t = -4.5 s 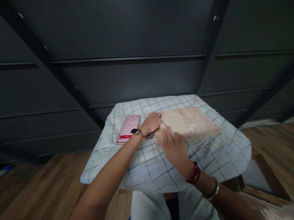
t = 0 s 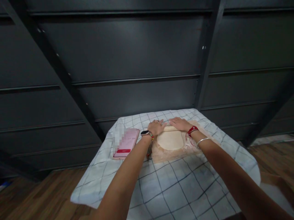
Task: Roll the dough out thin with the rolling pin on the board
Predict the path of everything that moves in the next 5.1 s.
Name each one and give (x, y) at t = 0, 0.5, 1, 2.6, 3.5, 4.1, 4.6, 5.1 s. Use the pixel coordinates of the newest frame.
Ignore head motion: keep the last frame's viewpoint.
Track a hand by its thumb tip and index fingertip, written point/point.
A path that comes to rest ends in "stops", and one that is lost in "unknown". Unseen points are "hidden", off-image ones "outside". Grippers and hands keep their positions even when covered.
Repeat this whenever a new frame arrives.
wooden rolling pin: (169, 128) (169, 127) (169, 131) (168, 128) (167, 134) (167, 126) (167, 126) (168, 133)
left hand: (167, 123)/(163, 121) (165, 120)/(163, 121) (166, 129)/(163, 130) unknown

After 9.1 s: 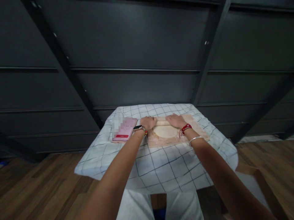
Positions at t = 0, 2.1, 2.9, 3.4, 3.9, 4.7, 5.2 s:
wooden rolling pin: (162, 123) (162, 124) (163, 124) (161, 119) (162, 120) (168, 133) (163, 122)
right hand: (166, 117)/(166, 120) (165, 119)/(165, 120) (166, 119)/(165, 117) (163, 114)/(164, 111) (163, 115)/(165, 113) (171, 140)/(172, 128) (166, 117)/(166, 114)

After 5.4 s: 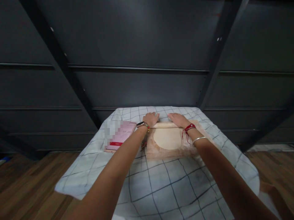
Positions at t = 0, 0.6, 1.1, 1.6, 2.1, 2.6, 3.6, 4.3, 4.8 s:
wooden rolling pin: (164, 125) (166, 133) (169, 143) (165, 131) (164, 125) (165, 127) (165, 129) (165, 122) (165, 128)

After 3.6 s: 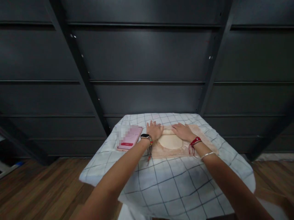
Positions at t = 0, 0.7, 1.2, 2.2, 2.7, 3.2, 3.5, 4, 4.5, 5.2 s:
wooden rolling pin: (168, 132) (168, 127) (167, 131) (167, 129) (168, 126) (167, 129) (167, 128) (166, 125) (165, 124) (164, 116)
left hand: (163, 127)/(160, 126) (162, 118)/(159, 120) (162, 128)/(162, 129) (163, 122)/(160, 123) (159, 118)/(157, 118) (161, 125)/(160, 128) (160, 128)/(159, 129) (158, 122)/(157, 123) unknown

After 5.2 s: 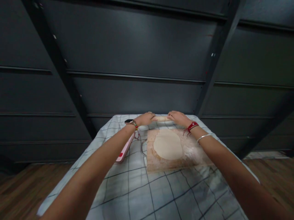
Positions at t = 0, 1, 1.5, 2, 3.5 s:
wooden rolling pin: (161, 119) (165, 133) stops
left hand: (157, 120)/(156, 121) (160, 127)/(160, 129) (161, 129)/(164, 131) (160, 129)/(164, 129) (159, 130)/(158, 133)
right hand: (167, 121)/(169, 119) (167, 125)/(167, 128) unknown

